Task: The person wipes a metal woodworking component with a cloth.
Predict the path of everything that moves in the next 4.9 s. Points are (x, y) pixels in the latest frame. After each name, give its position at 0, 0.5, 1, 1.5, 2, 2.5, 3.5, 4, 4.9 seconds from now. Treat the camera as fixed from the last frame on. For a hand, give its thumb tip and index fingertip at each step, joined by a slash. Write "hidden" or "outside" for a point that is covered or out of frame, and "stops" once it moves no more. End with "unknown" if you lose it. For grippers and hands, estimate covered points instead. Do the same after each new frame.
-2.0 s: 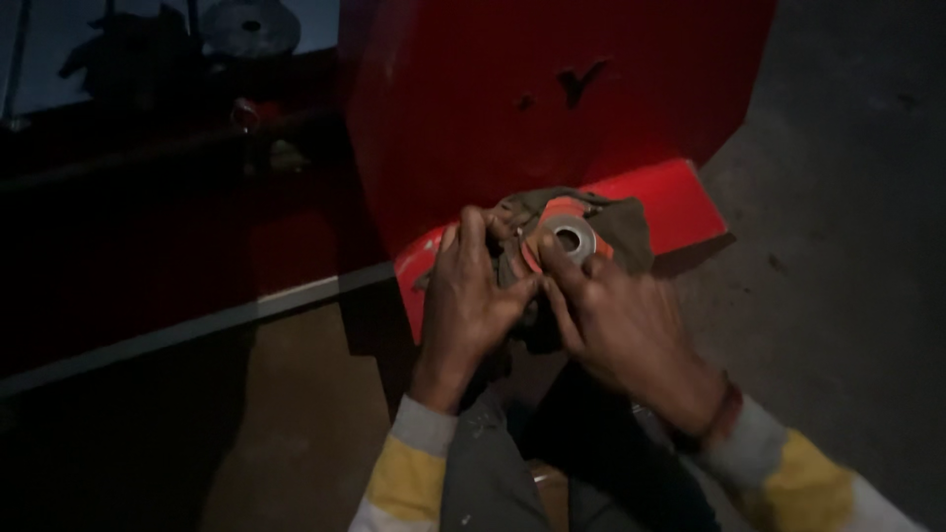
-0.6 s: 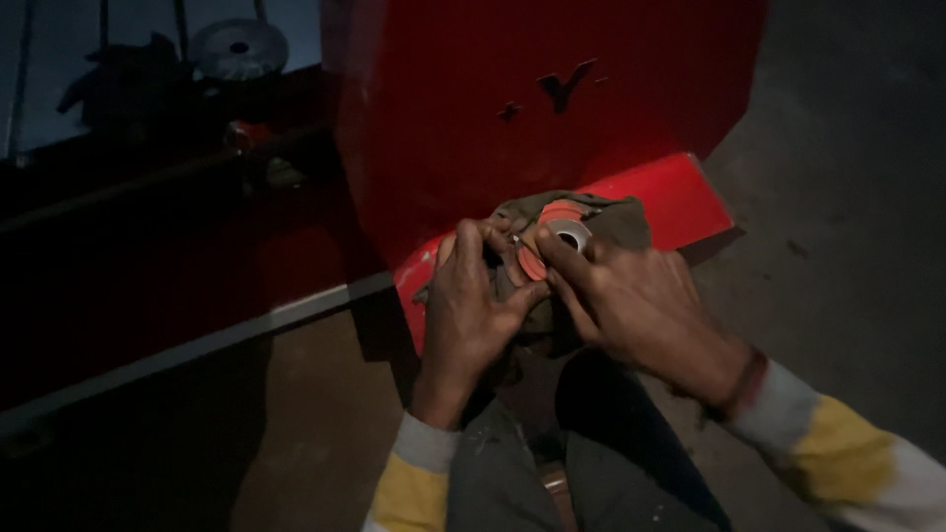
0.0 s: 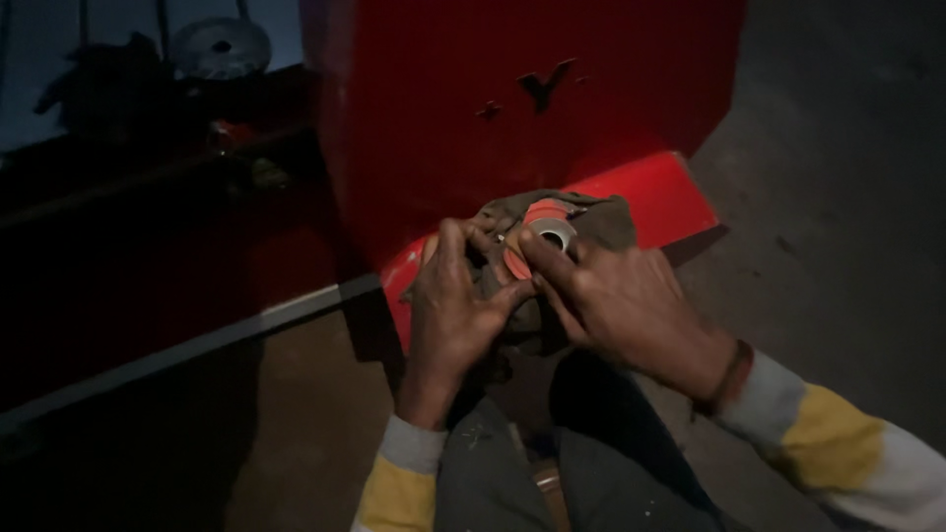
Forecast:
orange metal cutter head: (547, 241) (547, 246) (550, 250) (545, 244) (535, 247) (529, 247) (550, 239) (549, 229) (549, 225)
yellow-edged brown sandpaper strip: (516, 241) (576, 230) (566, 233) (555, 236) (518, 213) (519, 215) (560, 249) hidden hidden
left hand: (540, 280)/(484, 242) (542, 288)/(476, 247) (547, 288)/(481, 247) (544, 287)/(479, 245) (545, 286)/(478, 246) (543, 287)/(478, 243) (546, 283)/(475, 240) (545, 270)/(500, 211) (548, 264)/(497, 200)
right hand: (549, 286)/(532, 234) (597, 294)/(562, 244) (584, 288)/(558, 238) (587, 291)/(550, 235) (550, 259)/(529, 210) (546, 259)/(529, 211) (585, 294)/(551, 238) (641, 226)/(633, 195) (612, 203)/(630, 152)

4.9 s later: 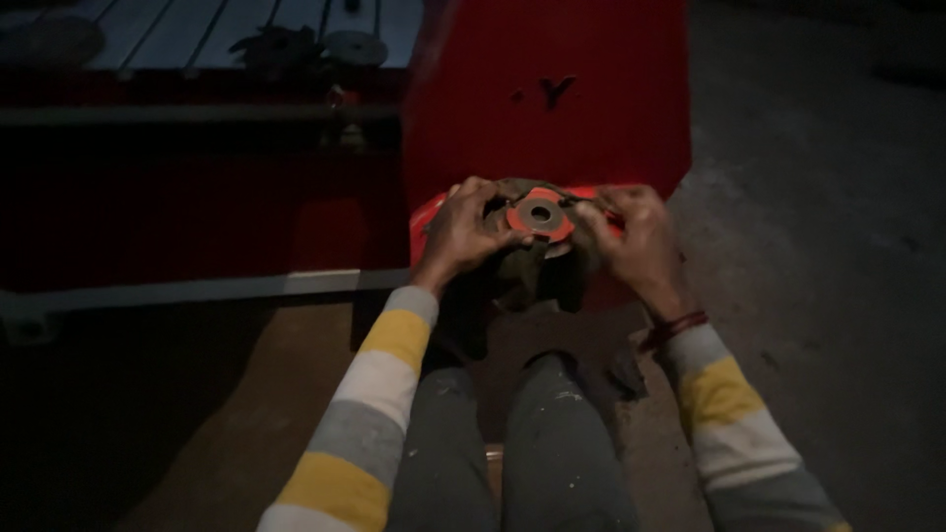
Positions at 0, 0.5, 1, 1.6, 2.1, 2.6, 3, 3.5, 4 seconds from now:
orange metal cutter head: (540, 216) (547, 212) (548, 197) (551, 253) (538, 299) (536, 321) (538, 318) (542, 314) (535, 317)
left hand: (532, 241)/(508, 193) (552, 237)/(531, 238) (521, 183)/(528, 197) (493, 249)/(527, 221) (447, 287)/(532, 253) (461, 308)/(530, 284) (463, 298)/(534, 277) (465, 300)/(527, 282) (457, 305)/(527, 275)
right hand: (585, 208)/(605, 180) (550, 235)/(574, 219) (551, 211)/(570, 204) (556, 289)/(581, 247) (557, 328)/(573, 283) (526, 367)/(525, 309) (556, 337)/(546, 298) (550, 354)/(544, 311) (612, 296)/(616, 281)

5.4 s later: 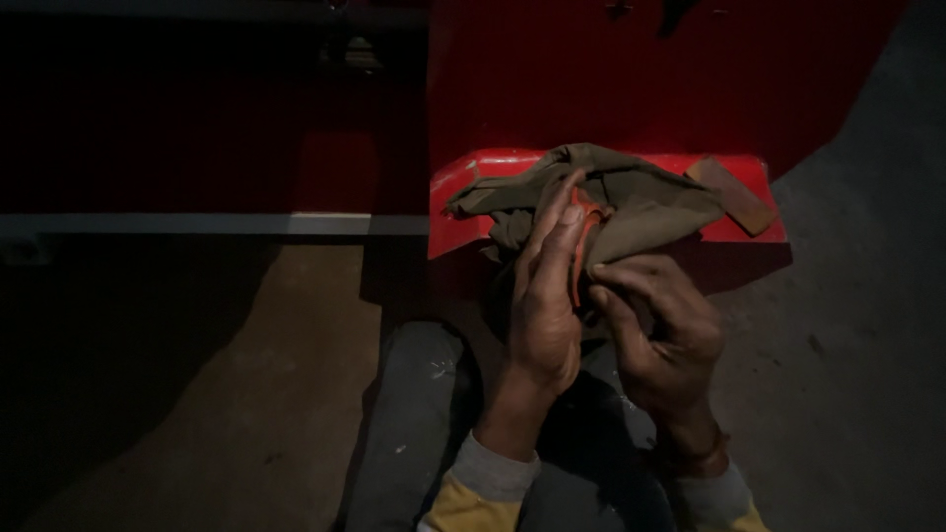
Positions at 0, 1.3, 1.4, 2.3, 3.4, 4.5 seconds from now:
orange metal cutter head: (584, 244) (578, 251) (568, 262) (587, 275) (600, 207) (599, 209)
olive green cloth: (628, 210) (635, 221) (620, 198) (634, 199) (633, 287) (596, 293)
yellow-edged brown sandpaper strip: (732, 195) (732, 195) (732, 195) (732, 195) (778, 224) (674, 167)
left hand: (562, 215)/(580, 171) (540, 222)/(582, 181) (532, 219)/(578, 182) (530, 215)/(583, 180) (491, 132)/(613, 131) (626, 235)/(554, 147)
right hand: (596, 287)/(599, 271) (581, 309)/(578, 291) (587, 266)/(588, 249) (627, 264)/(625, 247) (780, 220)/(790, 209) (684, 156)/(674, 159)

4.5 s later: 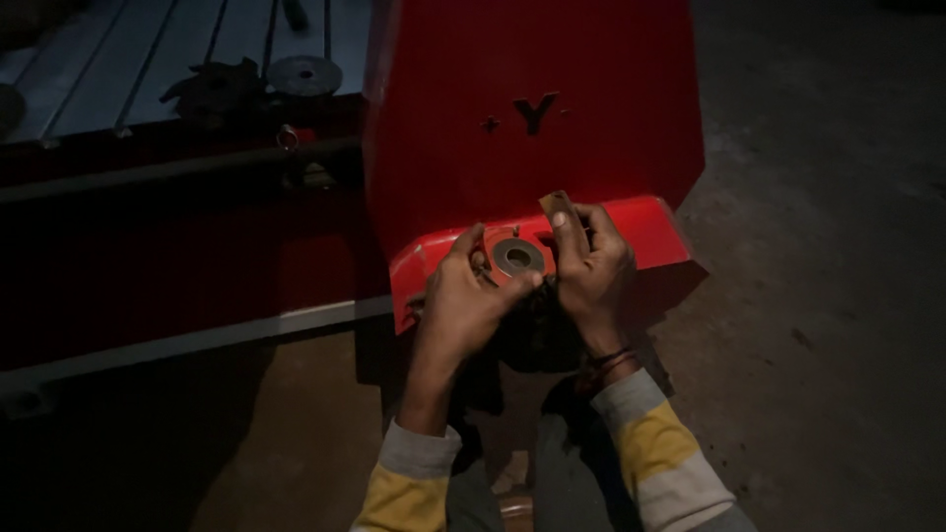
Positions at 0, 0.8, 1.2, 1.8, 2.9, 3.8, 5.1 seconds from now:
orange metal cutter head: (517, 259) (490, 233) (521, 252) (522, 250) (524, 269) (514, 270) (512, 270)
olive green cloth: (532, 325) (534, 300) (569, 274) (568, 279) (580, 276) (562, 232) (562, 232)
yellow-edged brown sandpaper strip: (562, 216) (573, 227) (581, 176) (605, 197) (611, 212) (530, 266) hidden
left hand: (540, 274)/(473, 219) (471, 233)/(452, 202) (507, 249)/(488, 214) (540, 291)/(498, 226) (549, 299)/(506, 237) (537, 309)/(503, 235) (526, 315)/(506, 242)
right hand: (563, 207)/(562, 209) (551, 259)/(566, 250) (552, 189)/(575, 172) (585, 197)/(585, 179) (590, 220)/(585, 208) (533, 258)/(531, 241) (511, 283)/(529, 271)

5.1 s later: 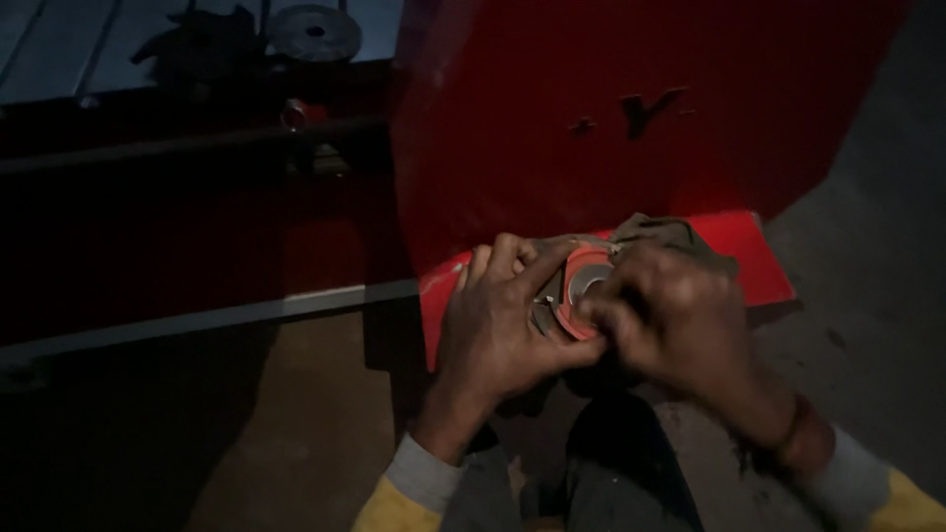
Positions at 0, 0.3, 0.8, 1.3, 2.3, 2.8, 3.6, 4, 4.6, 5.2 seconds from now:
orange metal cutter head: (585, 288) (581, 294) (582, 291) (584, 289) (590, 317) (604, 323) (663, 367) stops
reddish sandpaper strip: hidden hidden hidden hidden hidden hidden hidden hidden (667, 329) (679, 410)
left hand: (596, 343)/(572, 244) (595, 340)/(569, 245) (595, 343)/(576, 242) (592, 348)/(572, 244) (584, 332)/(567, 242) (587, 330)/(569, 243) (643, 390)/(639, 333) (587, 408)/(584, 378) (488, 500)/(480, 465) (577, 441)/(549, 395)
right hand: (580, 302)/(604, 288) (583, 287)/(598, 280) (574, 298)/(596, 289) (584, 296)/(601, 271) (582, 278)/(618, 264) (580, 281)/(615, 270) (765, 256)/(758, 275) (654, 387)/(657, 395) (676, 334)/(684, 327) (683, 430)/(670, 410)

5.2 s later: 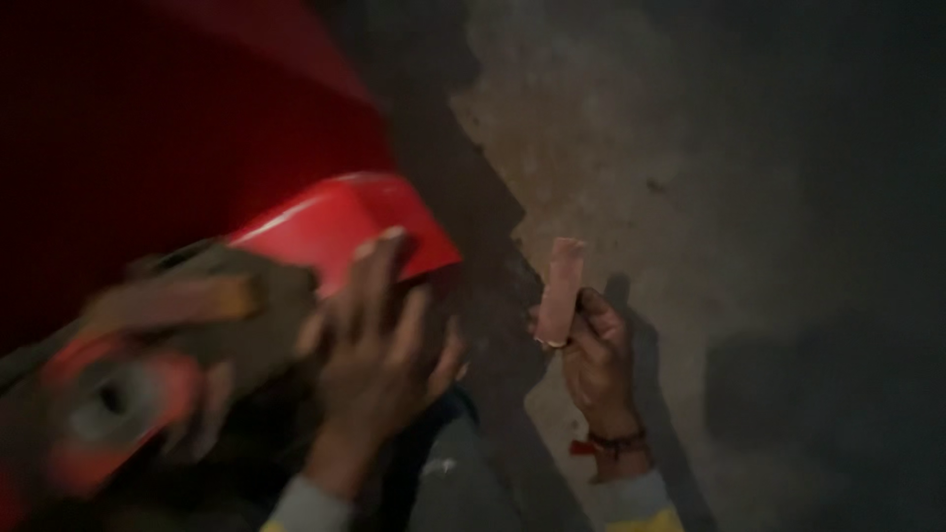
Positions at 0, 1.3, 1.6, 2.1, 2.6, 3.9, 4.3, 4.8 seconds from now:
orange metal cutter head: (112, 402) (112, 402) (112, 402) (112, 402) (112, 402) (354, 202) (332, 163) (337, 148)
reddish sandpaper strip: (560, 291) (528, 266) (545, 262) (531, 242) (532, 237) (433, 174) (460, 185) (462, 179)
left hand: (453, 334)/(420, 296) (514, 265)/(541, 258) (519, 263)/(523, 249) (478, 241)/(480, 202) (498, 240)/(494, 216) (477, 235)/(419, 134) (469, 219)/(417, 136) (460, 222)/(408, 129)
right hand: (564, 308)/(554, 293) (543, 304)/(549, 272) (547, 279)/(553, 240) (575, 247)/(571, 198) (575, 248)/(586, 202) (454, 197)/(435, 167) (471, 205)/(441, 180) (468, 213)/(427, 175)

